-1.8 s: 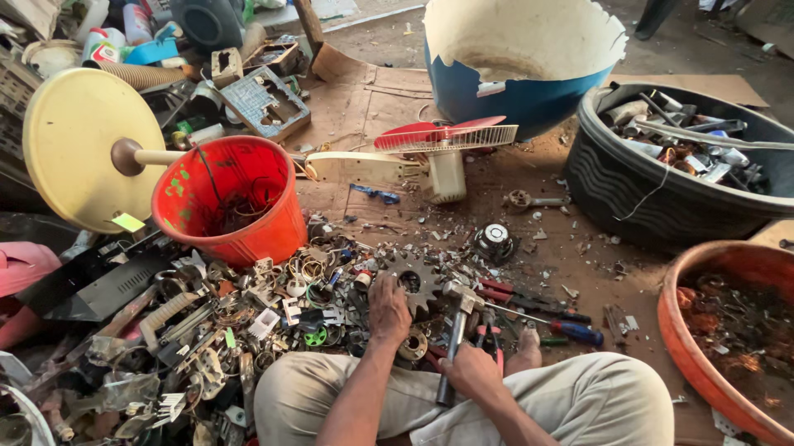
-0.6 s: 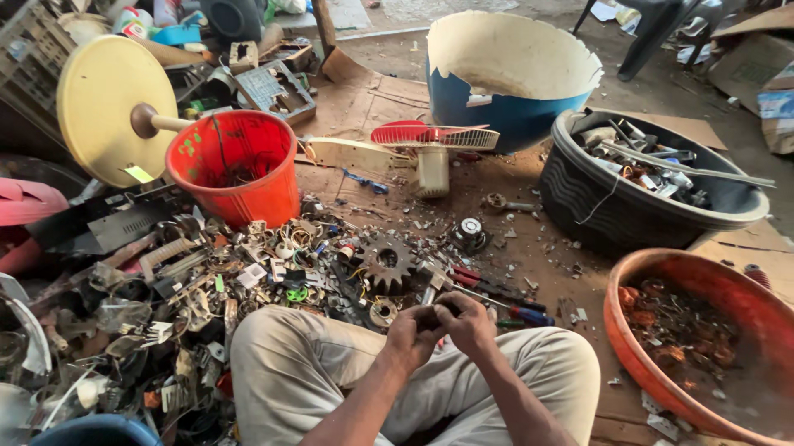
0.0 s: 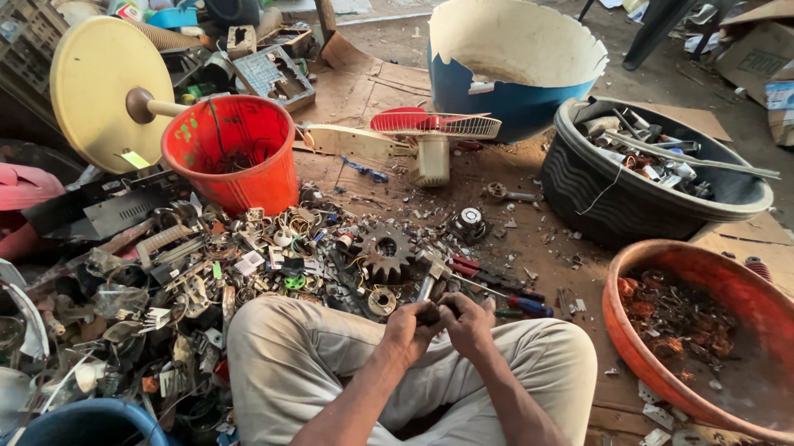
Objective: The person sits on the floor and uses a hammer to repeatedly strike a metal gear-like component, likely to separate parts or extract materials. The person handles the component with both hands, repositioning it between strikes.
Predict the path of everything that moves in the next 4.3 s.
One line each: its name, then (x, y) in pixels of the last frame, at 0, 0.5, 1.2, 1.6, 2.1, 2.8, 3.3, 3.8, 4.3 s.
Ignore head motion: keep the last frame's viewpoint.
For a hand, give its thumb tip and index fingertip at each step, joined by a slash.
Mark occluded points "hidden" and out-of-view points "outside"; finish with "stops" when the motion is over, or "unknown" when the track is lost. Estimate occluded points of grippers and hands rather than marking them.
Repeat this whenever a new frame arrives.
metal hammer with dark grip: (424, 292) (424, 292) (424, 292) (424, 292) (412, 283) (397, 238) (376, 228) (363, 234) (368, 244)
small dark scrap piece: (433, 315) (448, 298) (438, 305) hidden hidden hidden hidden hidden hidden
left hand: (426, 301)/(433, 304) (395, 286)/(427, 296) (359, 256)/(389, 259) (329, 260)/(330, 262) (360, 261)/(354, 262) (354, 256)/(353, 259) (352, 260)/(353, 260) (354, 260)/(353, 262) (352, 261)/(349, 256)
right hand: (442, 309)/(441, 306) (453, 292)/(451, 293) (462, 293)/(448, 293) (649, 283)/(636, 273) (402, 300)/(423, 284) (405, 273)/(415, 267) (396, 266)/(401, 257) (383, 271)/(392, 256) (385, 271)/(394, 263)

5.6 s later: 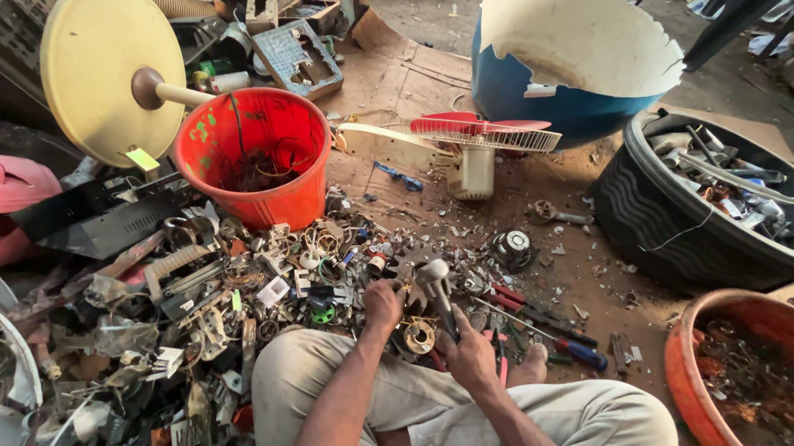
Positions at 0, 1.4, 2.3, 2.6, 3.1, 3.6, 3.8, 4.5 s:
metal hammer with dark grip: (445, 312) (452, 305) (440, 310) (441, 310) (458, 326) (461, 338) (461, 329) (461, 329)
small brass-colored component: (402, 290) (411, 291) (411, 295) (411, 295) (405, 296) (420, 312) (427, 331) (443, 359)
left hand: (404, 291)/(397, 284) (411, 295)/(410, 294) (411, 299)/(413, 297) (406, 302)/(411, 303) (405, 296)/(406, 292) (422, 313)/(421, 309) (429, 331)/(428, 327) (447, 363)/(448, 362)
right hand: (442, 335)/(455, 308) (451, 330)/(463, 305) (448, 337)/(454, 308) (449, 335)/(456, 305) (454, 328)/(455, 321) (450, 327)/(458, 308) (440, 335)/(432, 328) (456, 356)/(449, 357)

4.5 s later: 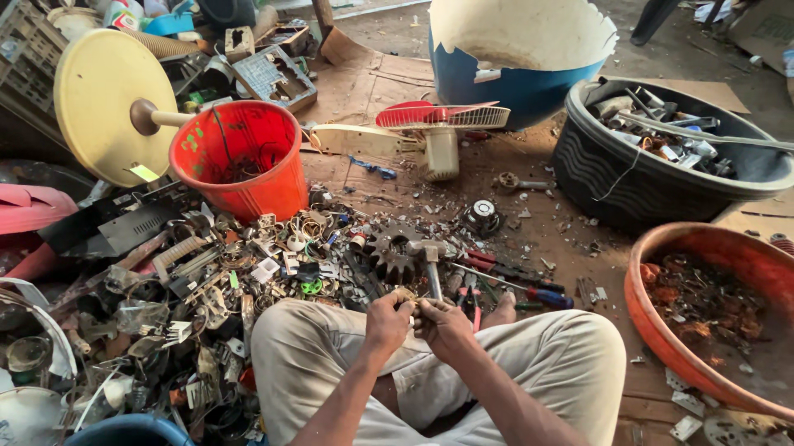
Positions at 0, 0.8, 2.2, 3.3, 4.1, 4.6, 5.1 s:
small brass-colored component: (411, 302) (416, 311) (373, 268) (352, 250) stops
left hand: (410, 301)/(413, 302) (420, 309)/(419, 310) (368, 267)/(370, 265) (353, 250)/(356, 251) stops
right hand: (424, 301)/(418, 303) (435, 307)/(430, 306) (698, 290)/(702, 286) (379, 256)/(382, 256) (472, 242)/(477, 241) (494, 277)/(484, 260) (386, 262)/(387, 258)

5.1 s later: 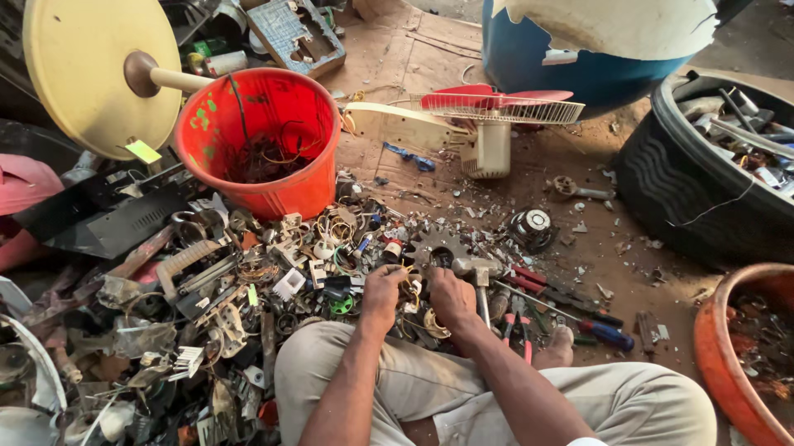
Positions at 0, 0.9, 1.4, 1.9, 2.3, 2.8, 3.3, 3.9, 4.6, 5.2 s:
metal hammer with dark grip: (483, 310) (483, 310) (483, 310) (483, 310) (484, 316) (489, 308) (467, 299) (472, 297) (456, 298) (464, 300)
small brass-colored component: (406, 270) (419, 284) (428, 290) (438, 291) (420, 276) (414, 271) (416, 273) (415, 271) (415, 275) (412, 281)
left hand: (403, 270)/(408, 271) (417, 279)/(415, 277) (427, 289)/(426, 288) (431, 295)/(436, 289) (425, 278)/(428, 280) (421, 268)/(417, 267) stops
right hand: (436, 281)/(436, 275) (600, 311)/(607, 300) (435, 310)/(441, 278) (452, 302)/(454, 296) (480, 302)/(488, 295) (483, 312)/(482, 307) (468, 314)/(478, 291) (469, 314)/(481, 287) (457, 316)/(466, 294) (458, 317)/(471, 292)

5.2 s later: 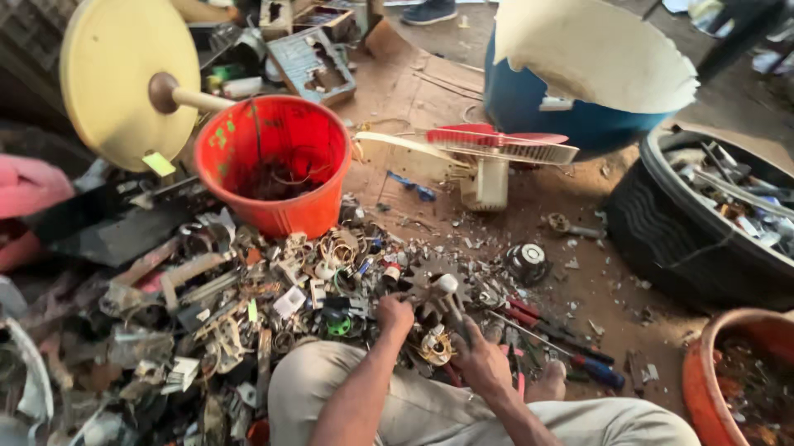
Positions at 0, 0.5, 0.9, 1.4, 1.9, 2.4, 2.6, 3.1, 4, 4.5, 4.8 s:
right hand: (452, 336)/(466, 311) (453, 342)/(466, 315) (448, 333)/(461, 306) (458, 323)/(468, 301) (443, 327)/(453, 307) (453, 327)/(465, 305) (450, 328)/(462, 309) (445, 332)/(457, 312) (451, 330)/(462, 305) (447, 331)/(458, 308) (457, 320)/(472, 298)

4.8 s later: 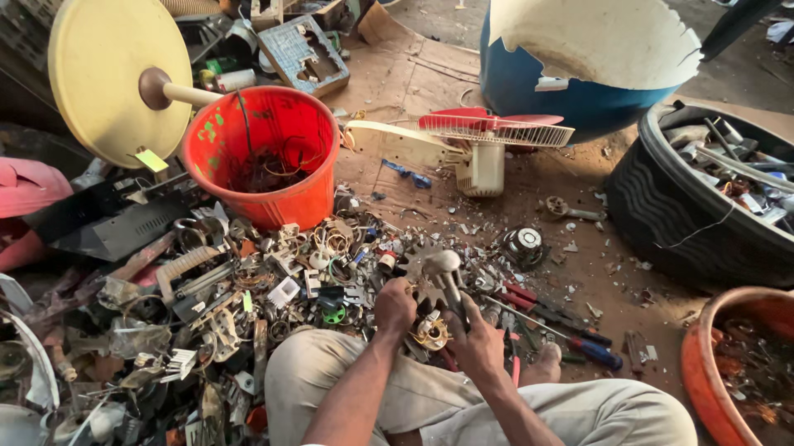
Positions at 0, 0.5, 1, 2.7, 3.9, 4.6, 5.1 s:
metal hammer with dark grip: (455, 304) (466, 327) stops
small brass-colored component: (409, 287) (414, 296) (437, 323) hidden hidden hidden hidden
left hand: (404, 292)/(407, 287) (421, 293)/(417, 291) (438, 325)/(439, 327) (389, 281)/(389, 284) (379, 262)/(379, 265) (379, 262)/(379, 266) (387, 268)/(389, 269)
right hand: (448, 317)/(463, 295) (454, 322)/(462, 316) (449, 329)/(442, 328) (718, 329)/(728, 324) (416, 289)/(420, 289) (407, 284)/(408, 282) (498, 298)/(500, 291)

